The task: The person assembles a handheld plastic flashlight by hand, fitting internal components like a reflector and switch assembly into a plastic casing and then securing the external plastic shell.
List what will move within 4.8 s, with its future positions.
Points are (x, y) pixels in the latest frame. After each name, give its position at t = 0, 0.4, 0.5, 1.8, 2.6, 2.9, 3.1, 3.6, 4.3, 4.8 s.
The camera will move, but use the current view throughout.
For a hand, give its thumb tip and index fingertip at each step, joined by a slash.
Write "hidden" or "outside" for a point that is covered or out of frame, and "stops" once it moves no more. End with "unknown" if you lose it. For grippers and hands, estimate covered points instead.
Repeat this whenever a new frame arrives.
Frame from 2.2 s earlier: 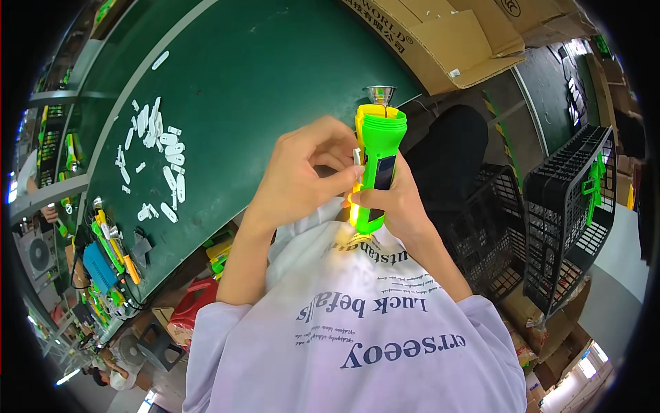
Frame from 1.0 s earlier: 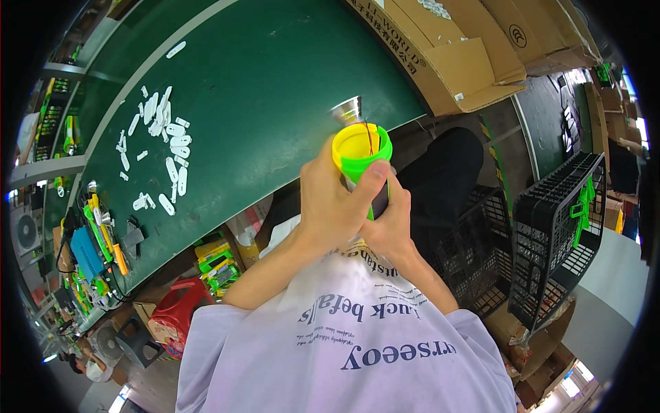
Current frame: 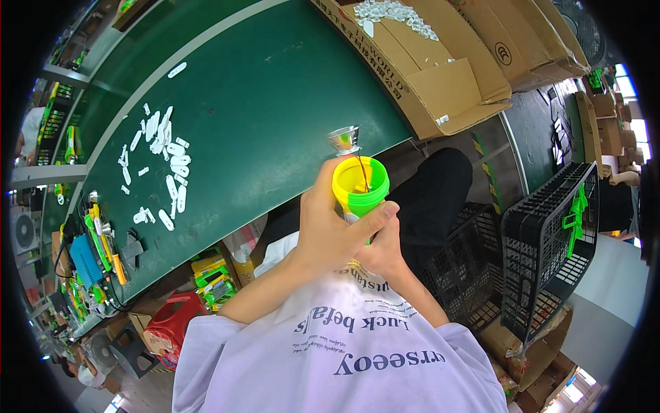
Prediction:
green and yellow flashlight: (361, 192) (353, 200) (355, 198) (491, 216) (481, 204) (477, 202) (475, 201) (474, 200) (468, 208) (468, 213)
small white switch button: hidden hidden hidden hidden hidden (378, 28) (382, 27) (483, 185) (477, 202) (464, 205)
left hand: (392, 212)/(363, 167) (371, 170)/(354, 132) (369, 161)/(353, 127) (363, 25)/(361, 16) (375, 23)/(377, 12) (374, 28)/(371, 16) (380, 21)/(375, 16) (479, 179)/(489, 168) (471, 205)/(479, 194) (480, 207)/(477, 160)
right hand: (336, 238)/(349, 199) (360, 220)/(339, 205) (376, 198)/(338, 212) (473, 252)/(465, 218) (466, 235)/(456, 204) (465, 233)/(451, 203) (463, 229)/(449, 201) (462, 234)/(445, 209) (447, 246)/(434, 215) (450, 254)/(434, 227)

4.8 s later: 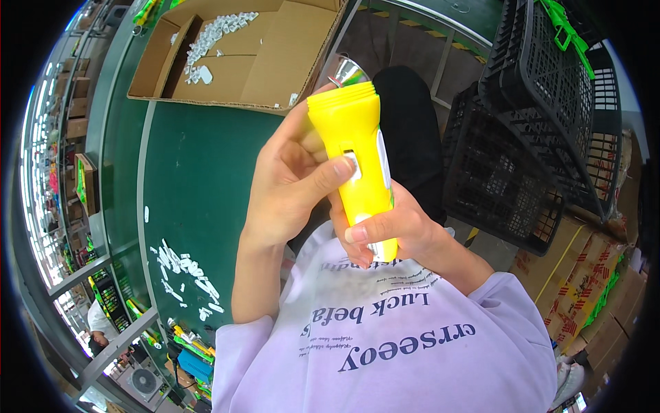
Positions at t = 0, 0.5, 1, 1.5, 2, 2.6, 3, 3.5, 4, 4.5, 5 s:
green and yellow flashlight: (361, 171) (357, 174) (345, 160) (335, 152) (332, 160) (330, 167) (313, 189) (193, 201) (120, 206) (118, 227) (118, 227)
small white switch button: (352, 165) (348, 172) (342, 167) (346, 175) (343, 182) (343, 189) hidden hidden hidden hidden hidden
left hand: (358, 160)/(339, 96) (347, 173)/(288, 87) (343, 167)/(289, 92) (339, 175)/(281, 136) (338, 181)/(275, 152) (331, 187)/(271, 162) (292, 218)/(221, 192) (202, 216)/(199, 226) (118, 203)/(118, 216) (154, 52)/(150, 52) (172, 45)/(170, 49)
right hand: (358, 239)/(340, 212) (349, 245)/(335, 214) (333, 203)/(342, 176) (344, 186)/(354, 152) (346, 193)/(354, 159) (343, 198)/(351, 163) (334, 213)/(328, 173) (256, 209)/(226, 193) (272, 167)/(261, 159) (277, 175)/(266, 169) (271, 173)/(263, 167)

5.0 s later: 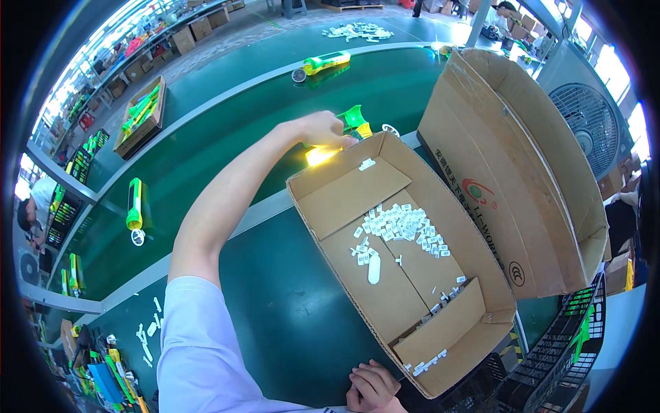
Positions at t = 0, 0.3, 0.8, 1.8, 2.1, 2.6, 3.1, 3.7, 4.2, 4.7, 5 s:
green flashlight shell half: (346, 119) (343, 116) (244, 148) outside outside outside outside outside outside outside outside
yellow flashlight half with reflector: (336, 147) (333, 144) (232, 183) outside outside outside outside outside outside outside outside
left hand: (347, 147)/(336, 141) (337, 152)/(333, 137) (252, 177)/(237, 166) (321, 403)/(321, 385) outside/(324, 388) outside/(332, 404) outside/(350, 410) outside/(354, 402) outside/(356, 406) outside/(337, 412) outside
right hand: (357, 384)/(354, 376) (358, 381)/(355, 374) (356, 381)/(353, 375) (366, 400)/(347, 386) (375, 400)/(360, 384) (377, 412)/(371, 393) outside/(373, 399) outside/(372, 401) outside/(364, 406) outside/(348, 406) outside/(355, 400)

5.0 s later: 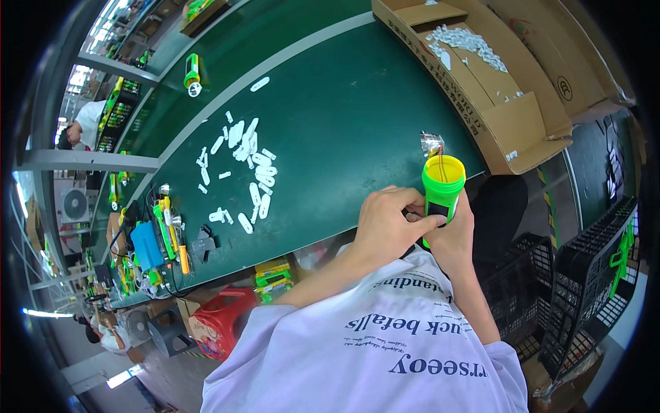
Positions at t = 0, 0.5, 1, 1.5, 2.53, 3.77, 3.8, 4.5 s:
green flashlight shell half: (439, 204) (457, 197) (452, 204) (444, 208) (446, 217) (451, 219) stops
yellow flashlight half with reflector: (444, 170) (465, 155) (460, 160) (453, 163) (433, 202) (438, 205) (438, 204) (437, 213)
white oval side cover: hidden hidden (249, 136) (315, 149) (387, 199) (441, 207) stops
left hand: (433, 220)/(422, 212) (293, 143)/(294, 143) (250, 140)/(241, 142) (305, 143)/(292, 139) (375, 207)/(386, 189) (436, 214)/(441, 199) (436, 215)/(440, 200) (440, 209)/(438, 205)
right hand: (417, 216)/(433, 187) (427, 208)/(445, 180) (427, 214)/(441, 187) (419, 220)/(434, 189) (426, 236)/(432, 201) (427, 235)/(436, 195) stops

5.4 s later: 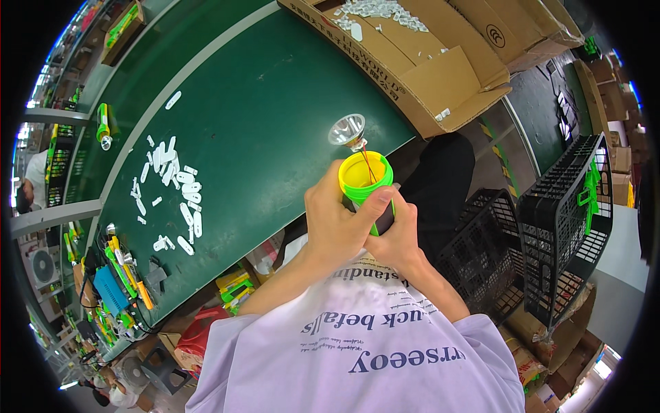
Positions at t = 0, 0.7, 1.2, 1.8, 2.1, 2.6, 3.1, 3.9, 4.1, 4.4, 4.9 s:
green flashlight shell half: (371, 198) (448, 193) (503, 150) (496, 149) (491, 150) (457, 136) (435, 141) (415, 143) (413, 145) (405, 143) (342, 169)
yellow flashlight half with reflector: (359, 172) (433, 201) (490, 200) (481, 206) (478, 209) (465, 189) (459, 186) (441, 186) (438, 188) (432, 186) (353, 180)
small white switch button: hidden hidden hidden (475, 190) (469, 195) (460, 194) (445, 196) (431, 198) (430, 200) (424, 198) hidden
left hand: (390, 190)/(370, 174) (436, 78)/(423, 87) (376, 31)/(369, 24) (471, 195)/(473, 178) (476, 191)/(476, 135) (458, 190)/(452, 131) (447, 200)/(434, 146) (432, 200)/(410, 150) (430, 203)/(409, 154) (418, 204)/(388, 148) (324, 218)/(297, 197)
right hand: (350, 223)/(370, 201) (404, 233)/(401, 211) (480, 230)/(455, 211) (471, 238)/(441, 218) (467, 241)/(440, 222) (442, 200)/(439, 187) (439, 205)/(441, 192) (427, 209)/(428, 195) (425, 211)/(426, 194) (418, 214)/(422, 193) (366, 193)/(347, 175)

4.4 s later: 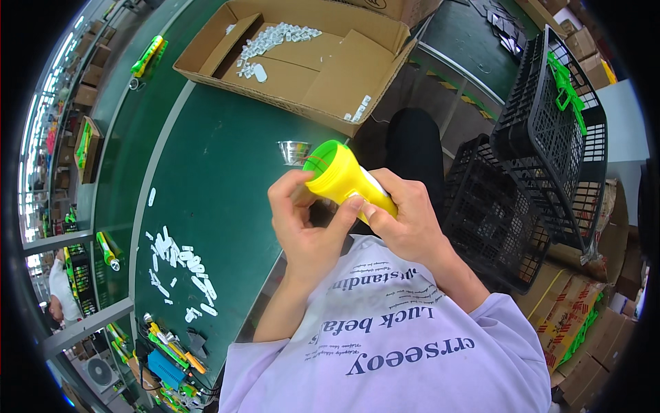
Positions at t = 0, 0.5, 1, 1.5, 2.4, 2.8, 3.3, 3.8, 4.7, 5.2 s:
green flashlight shell half: (322, 157) (279, 204) (123, 167) (118, 178) (111, 193) stops
yellow flashlight half with reflector: (351, 186) (286, 212) (130, 170) (118, 194) stops
green flashlight shell half: (146, 55) (146, 55) (146, 55) (146, 55) (149, 104) (289, 205) (288, 196) (271, 195) stops
yellow flashlight half with reflector: (152, 58) (152, 58) (152, 58) (152, 58) (163, 109) (304, 202) (306, 191) (292, 188) (299, 182) (300, 184)
left hand: (353, 206)/(297, 174) (287, 249)/(263, 241) (126, 168)/(134, 185) (114, 125)/(102, 129) (143, 134)/(139, 117) (249, 209)/(271, 183) (293, 222)/(261, 200) (301, 223)/(276, 194) (299, 226)/(276, 189) (299, 232)/(277, 192)
right hand: (360, 214)/(361, 191) (302, 218)/(270, 214) (300, 175)/(292, 168) (318, 186)/(305, 180) (305, 184)/(294, 175) (288, 178)/(285, 206) (306, 185)/(288, 197) (288, 202)/(281, 191) (297, 205)/(288, 184) (296, 217)/(287, 184)

